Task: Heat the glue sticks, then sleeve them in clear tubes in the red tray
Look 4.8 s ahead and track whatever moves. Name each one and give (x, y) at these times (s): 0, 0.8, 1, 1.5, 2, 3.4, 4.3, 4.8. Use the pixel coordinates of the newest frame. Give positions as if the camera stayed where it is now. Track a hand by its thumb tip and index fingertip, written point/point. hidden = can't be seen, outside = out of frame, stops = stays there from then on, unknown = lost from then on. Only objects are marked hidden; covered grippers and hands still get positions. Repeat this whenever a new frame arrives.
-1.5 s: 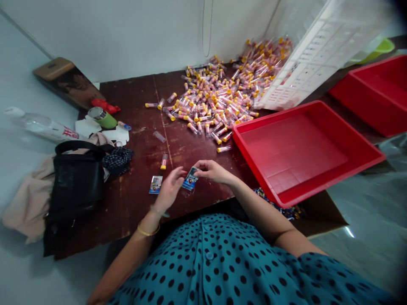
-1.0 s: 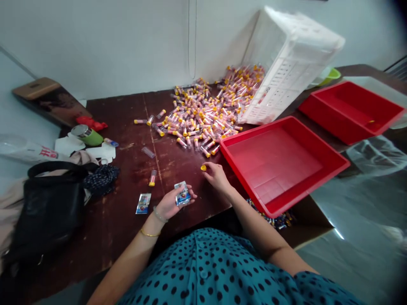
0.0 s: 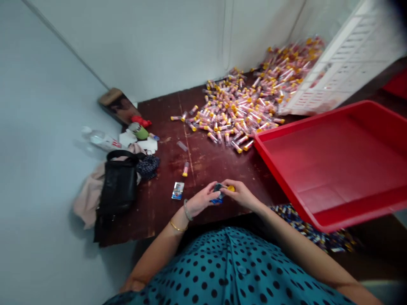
stack of blue printed sleeves: (218, 194) (218, 188) (211, 195) (218, 192) (224, 194) (226, 190) (232, 192) (235, 192)
dark dotted cloth: (148, 166) (172, 163) stops
pink glue stick with yellow cap: (230, 189) (231, 185) (225, 189) (246, 186) (249, 188) (255, 179) (256, 185) (257, 191)
left hand: (212, 189)/(213, 184) (175, 165)/(169, 159) (190, 172)/(193, 166) (229, 194)/(228, 193) (232, 193)/(230, 190) (240, 198)/(234, 196) (244, 197)/(241, 195) (248, 193)/(245, 189)
right hand: (221, 190)/(221, 191) (222, 185)/(224, 187) (215, 191)/(216, 192) (231, 183)/(233, 187) (234, 187)/(236, 191) (254, 172)/(253, 171) (253, 179)/(254, 179) (249, 193)/(249, 189)

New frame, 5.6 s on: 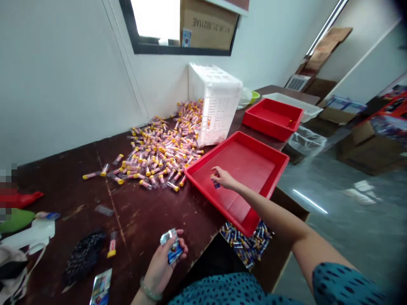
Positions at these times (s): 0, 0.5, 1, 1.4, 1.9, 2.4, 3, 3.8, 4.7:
stack of blue printed sleeves: (172, 245) (155, 255) (149, 249) (157, 247) (163, 249) (172, 247) (176, 247) (168, 242) (150, 245)
pink glue stick with yellow cap: (216, 180) hidden hidden hidden hidden hidden hidden (197, 183) hidden
pink glue stick with yellow cap: hidden hidden (171, 205) (178, 223) (180, 217) (182, 232) (187, 243) (210, 181) (200, 181)
left hand: (179, 236)/(182, 233) (163, 244)/(164, 242) (162, 237)/(162, 239) (170, 240)/(170, 236) (178, 249)/(172, 254) (184, 249)/(185, 245) (187, 242)/(188, 237) (177, 234)/(178, 229) (162, 233)/(162, 235)
right hand: (210, 179)/(210, 173) (193, 179)/(192, 179) (172, 206)/(170, 205) (173, 230)/(176, 232) (185, 209)/(184, 206) (183, 222)/(183, 220) (187, 244)/(185, 237) (206, 176)/(206, 171) (159, 187)/(158, 186)

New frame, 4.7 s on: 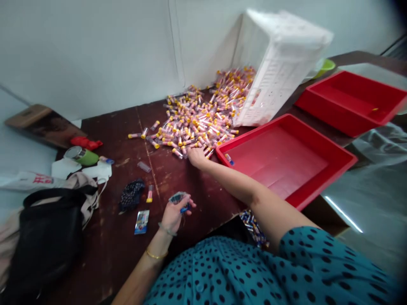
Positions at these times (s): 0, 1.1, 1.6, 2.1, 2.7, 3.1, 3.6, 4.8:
stack of blue printed sleeves: (181, 202) (193, 208) (199, 211) (203, 211) (198, 205) (197, 202) (199, 197) (182, 206)
pink glue stick with yellow cap: (190, 152) (217, 184) (214, 200) (215, 205) (240, 155) hidden hidden (237, 163)
left hand: (191, 196)/(190, 197) (206, 213)/(200, 212) (210, 215)/(209, 210) (214, 210)/(213, 206) (206, 200)/(206, 199) (205, 195)/(205, 195) (207, 191)/(207, 193) (193, 206)/(191, 207)
right hand: (190, 156)/(188, 154) (222, 177)/(220, 174) (214, 194)/(215, 188) (216, 205)/(215, 199) (237, 152)/(238, 149) (222, 154)/(225, 153) (213, 152)/(212, 152) (204, 189)/(199, 185)

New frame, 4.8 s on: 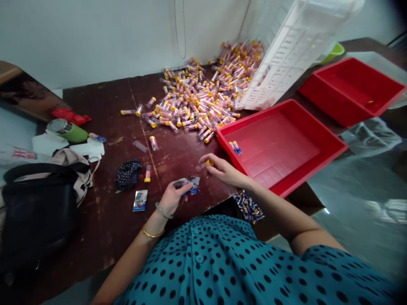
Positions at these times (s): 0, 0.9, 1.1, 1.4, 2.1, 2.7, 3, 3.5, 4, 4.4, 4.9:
stack of blue printed sleeves: (182, 185) (201, 189) (203, 188) (204, 190) (211, 189) (201, 182) (185, 184) (152, 190) (170, 176) (181, 174) (194, 175)
pink glue stick with yellow cap: (204, 165) (228, 158) (227, 168) (220, 178) (218, 186) (247, 142) (241, 147) stops
pink glue stick with yellow cap: (153, 143) (153, 143) (153, 143) (153, 143) (153, 143) (153, 143) (153, 143) (149, 144) (180, 165) (202, 150) (214, 162)
left hand: (194, 185)/(191, 186) (215, 194)/(208, 194) (217, 195)/(209, 193) (217, 195)/(211, 194) (222, 189)/(220, 188) (211, 178)/(210, 175) (193, 180)/(193, 179) (157, 179)/(160, 180) (180, 171)/(179, 172) (194, 174)/(188, 176) (209, 179)/(203, 181)
right hand: (206, 168)/(201, 164) (233, 157)/(227, 156) (237, 161)/(233, 158) (227, 172)/(224, 168) (222, 187)/(219, 180) (243, 136)/(246, 128) (238, 138)/(237, 135) (149, 148)/(150, 142) (180, 169)/(181, 171) (206, 148)/(202, 147) (216, 155)/(214, 152)

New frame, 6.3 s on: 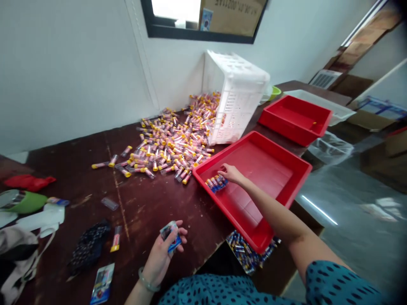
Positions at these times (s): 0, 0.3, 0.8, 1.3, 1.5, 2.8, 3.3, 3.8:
stack of blue printed sleeves: (171, 236) (162, 231) (165, 223) (173, 222) (177, 217) (194, 222) (198, 221) (201, 219)
pink glue stick with yellow cap: hidden (182, 176) (180, 205) (198, 192) (196, 198) (210, 203) (210, 207) (211, 212)
left hand: (178, 227)/(181, 223) (170, 223)/(173, 223) (175, 218)/(176, 216) (187, 221)/(182, 217) (192, 219)/(188, 211) (209, 229)/(205, 225) (210, 226)/(207, 223) (214, 219)/(211, 214)
right hand: (218, 171)/(219, 169) (184, 180)/(181, 182) (176, 211)/(177, 213) (201, 189)/(197, 187) (198, 206)/(197, 203) (215, 195)/(215, 194) (214, 198)/(215, 199) (214, 213)/(212, 207)

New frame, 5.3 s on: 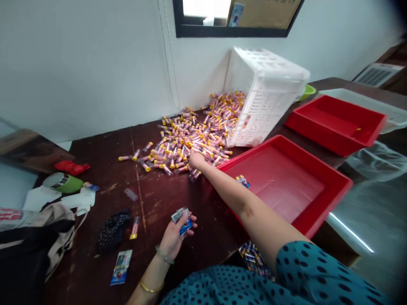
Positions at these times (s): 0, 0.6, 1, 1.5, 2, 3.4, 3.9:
stack of blue printed sleeves: (182, 221) (178, 220) (198, 223) (205, 224) (212, 222) (221, 218) (217, 217)
pink glue stick with yellow cap: (193, 153) (200, 193) (217, 208) (230, 203) (230, 212) (260, 177) (253, 178)
left hand: (189, 212)/(191, 212) (187, 216)/(187, 213) (207, 223)/(206, 220) (219, 231)/(212, 228) (226, 229)/(221, 225) (231, 215)/(230, 215) (230, 215)/(226, 214)
right hand: (192, 162)/(193, 154) (196, 189)/(198, 187) (209, 213)/(209, 214) (233, 196)/(230, 192) (234, 209)/(233, 201) (256, 173)/(254, 170) (256, 177)/(253, 176)

